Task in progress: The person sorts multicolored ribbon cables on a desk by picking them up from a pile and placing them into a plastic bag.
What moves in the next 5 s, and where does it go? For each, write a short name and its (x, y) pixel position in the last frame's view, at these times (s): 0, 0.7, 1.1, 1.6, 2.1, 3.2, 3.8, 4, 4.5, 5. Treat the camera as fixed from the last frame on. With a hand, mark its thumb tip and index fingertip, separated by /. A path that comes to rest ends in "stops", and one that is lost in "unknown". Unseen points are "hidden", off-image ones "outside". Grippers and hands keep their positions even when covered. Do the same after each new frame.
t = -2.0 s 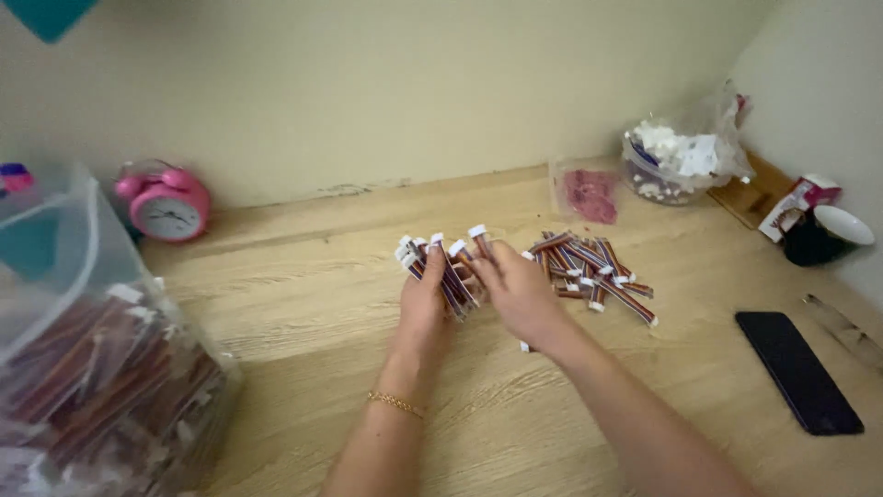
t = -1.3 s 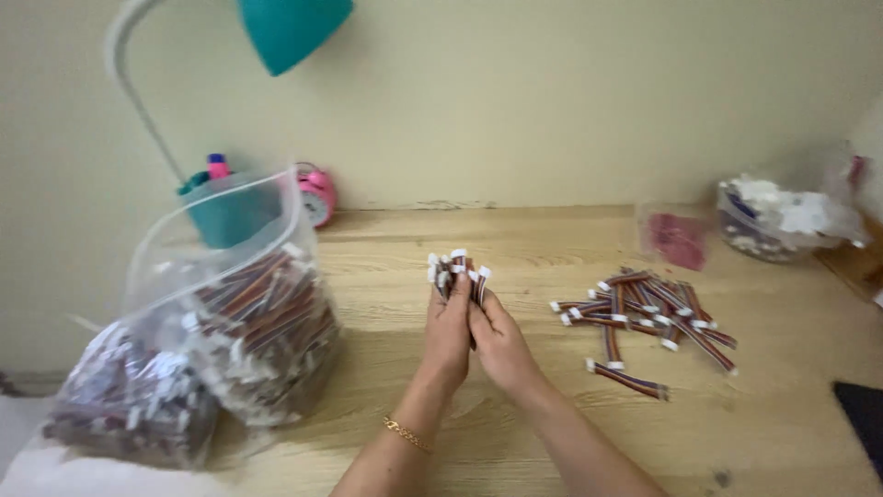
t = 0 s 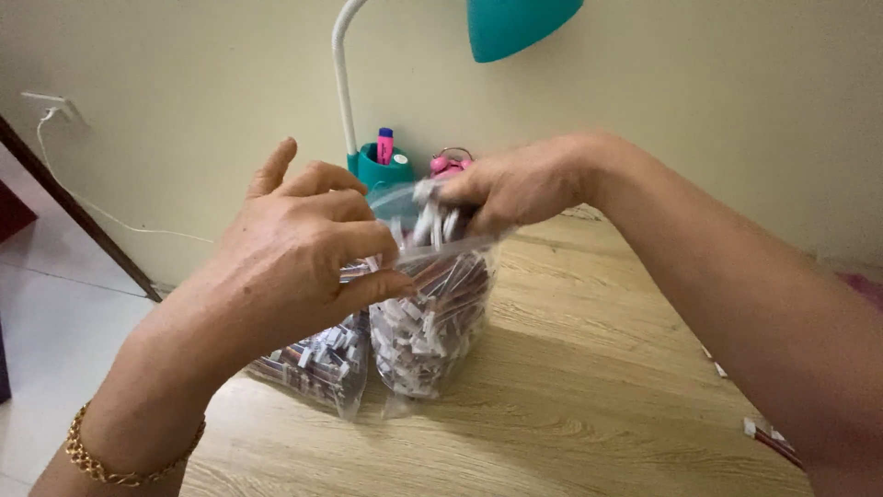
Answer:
bundle of multicolored ribbon cables: hidden hidden hidden hidden (749, 323) (671, 333) (676, 340) (676, 342) (695, 348) (687, 347)
left hand: (410, 294)/(378, 276) (422, 282)/(379, 270) (458, 285)/(437, 235) (719, 357)/(729, 339) (709, 326)/(696, 302) (679, 317)/(693, 322) (676, 323)/(681, 325) (672, 322)/(675, 323) (696, 339)/(696, 330) (694, 332)/(696, 322)
right hand: (465, 239)/(451, 250) (442, 251)/(442, 262) (578, 157)/(557, 150) (759, 382)/(755, 349) (742, 318)/(729, 317) (736, 319)/(723, 331) (733, 414)/(729, 390) (725, 405)/(730, 402) (723, 350)/(727, 348) (754, 403)/(754, 388)

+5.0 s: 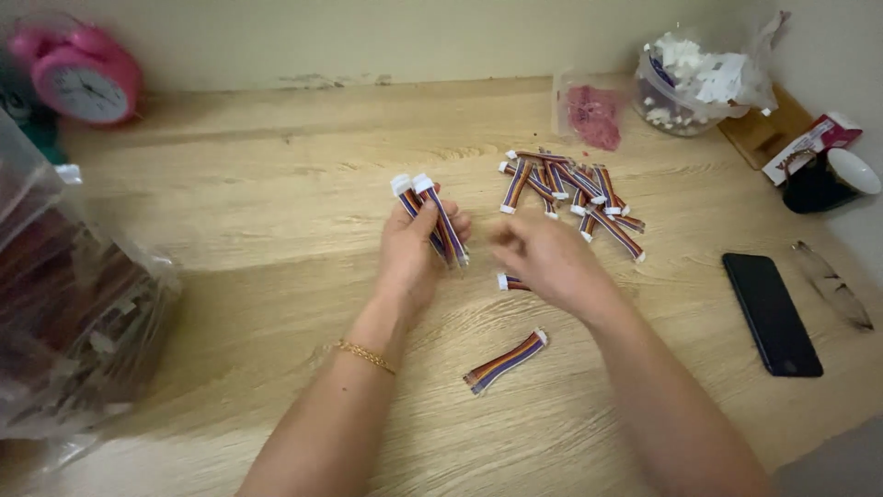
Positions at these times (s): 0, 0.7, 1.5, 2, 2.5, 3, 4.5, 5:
left hand: (434, 203)/(438, 190) (430, 204)/(431, 198) (446, 200)/(446, 199) (457, 205)/(464, 203) (426, 195)/(434, 201) (428, 192)/(439, 194) (430, 190)/(430, 188) (441, 189)/(441, 188)
right hand: (492, 260)/(493, 244) (507, 364)/(496, 342) (453, 212)/(464, 220) (453, 234)/(466, 224) (530, 186)/(537, 187) (505, 189)/(516, 203) (448, 211)/(450, 203) (444, 211)/(445, 197)

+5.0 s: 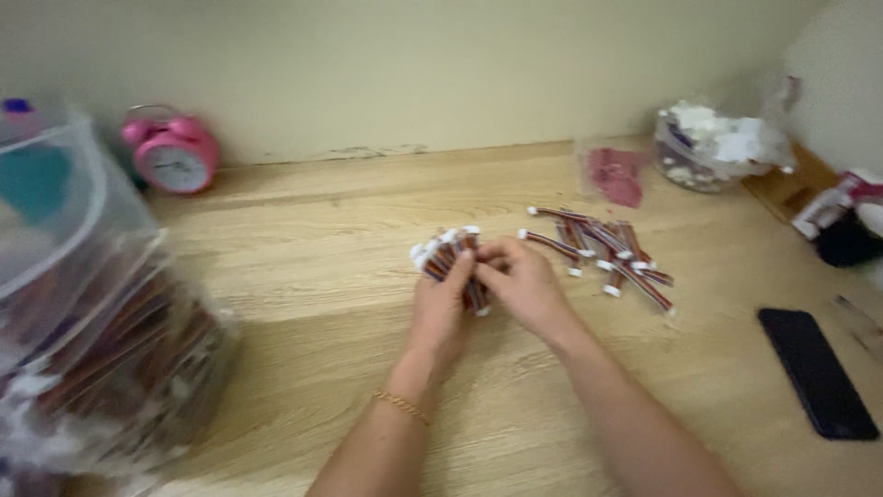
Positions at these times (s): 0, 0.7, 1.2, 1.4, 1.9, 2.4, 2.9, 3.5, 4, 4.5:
bundle of multicolored ribbon cables: (455, 265) (465, 269) (430, 125) outside outside outside hidden hidden hidden hidden
open clear zip bag of cables: (97, 324) (97, 324) (97, 324) (97, 324) (106, 343) (100, 340) (103, 337) (117, 321) stops
left hand: (471, 248)/(471, 247) (461, 238)/(468, 246) (284, 430)/(277, 383) outside outside outside outside (414, 457)/(442, 383) (461, 271)/(457, 236) (424, 275)/(430, 251)
right hand: (474, 268)/(474, 255) (467, 276)/(460, 266) (410, 154)/(397, 158) outside outside outside outside (575, 263)/(596, 218) (499, 266)/(499, 244) (583, 309)/(574, 273)

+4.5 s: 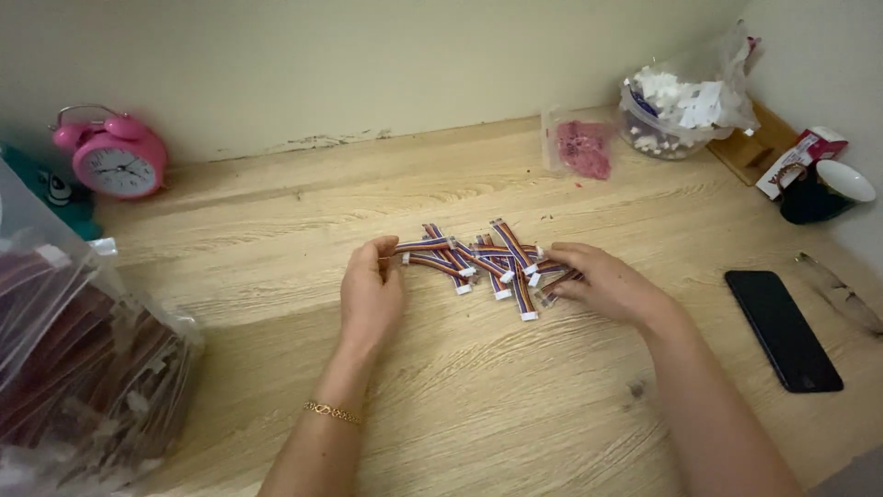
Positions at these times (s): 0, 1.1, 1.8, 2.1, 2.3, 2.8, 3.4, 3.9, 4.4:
bundle of multicolored ribbon cables: hidden (527, 219) (504, 209) (411, 241) (409, 251) (400, 115) outside outside hidden
open clear zip bag of cables: (80, 352) (80, 352) (80, 352) (80, 352) (80, 352) (80, 352) (59, 364) (36, 358) (49, 355)
left hand: (392, 267)/(397, 242) (389, 270)/(396, 249) (377, 267)/(383, 241) (363, 268)/(350, 234) (366, 268)/(351, 232) (257, 293)/(258, 244) outside outside unknown
right hand: (555, 288)/(544, 253) (519, 248)/(532, 248) (507, 229)/(514, 220) (424, 255)/(426, 242) (425, 261)/(424, 246) (393, 141)/(384, 130) outside outside (429, 278)/(442, 259)

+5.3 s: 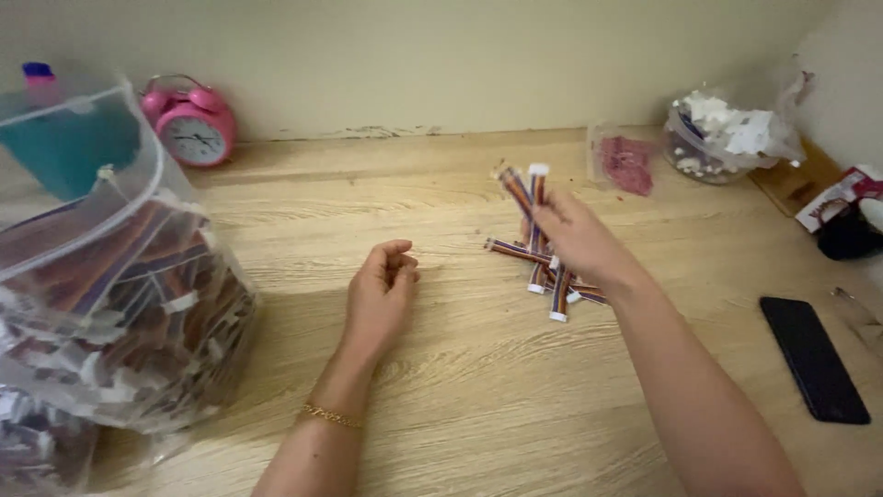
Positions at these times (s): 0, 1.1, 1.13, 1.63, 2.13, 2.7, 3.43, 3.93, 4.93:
bundle of multicolored ribbon cables: (527, 197) (585, 240) (575, 244) (552, 240) (460, 91) outside hidden hidden hidden
bundle of multicolored ribbon cables: hidden hidden hidden hidden (551, 283) (551, 283) (551, 283) (551, 283) (525, 253)
open clear zip bag of cables: (117, 283) (117, 283) (117, 283) (117, 283) (117, 283) (123, 306) (127, 306) (153, 286) (153, 286)
left hand: (406, 272)/(410, 247) (413, 272)/(420, 251) (414, 273)/(421, 252) (420, 276)/(425, 253) outside outside outside (394, 466)/(410, 421) (475, 317)/(488, 303)
right hand: (533, 208)/(521, 212) (557, 257)/(579, 269) (549, 261)/(575, 273) (542, 257)/(554, 263) (428, 122)/(430, 126) (9, 234)/(56, 245) outside (578, 304)/(561, 257) (523, 267)/(534, 259)

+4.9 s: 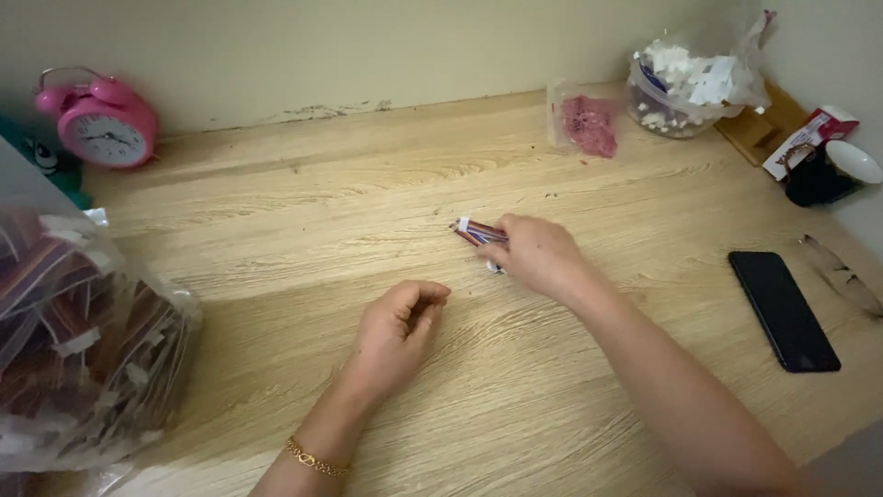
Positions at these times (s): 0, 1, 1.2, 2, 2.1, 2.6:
bundle of multicolored ribbon cables: (483, 236) (508, 221) (510, 259) (453, 207) (319, 133) outside
open clear zip bag of cables: (80, 331) (80, 331) (80, 331) (80, 331) (80, 331) (46, 330)
right hand: (483, 251)/(496, 240) (516, 243)/(524, 232) (528, 275)/(528, 259) (459, 215)/(440, 209) (337, 168)/(315, 175) outside

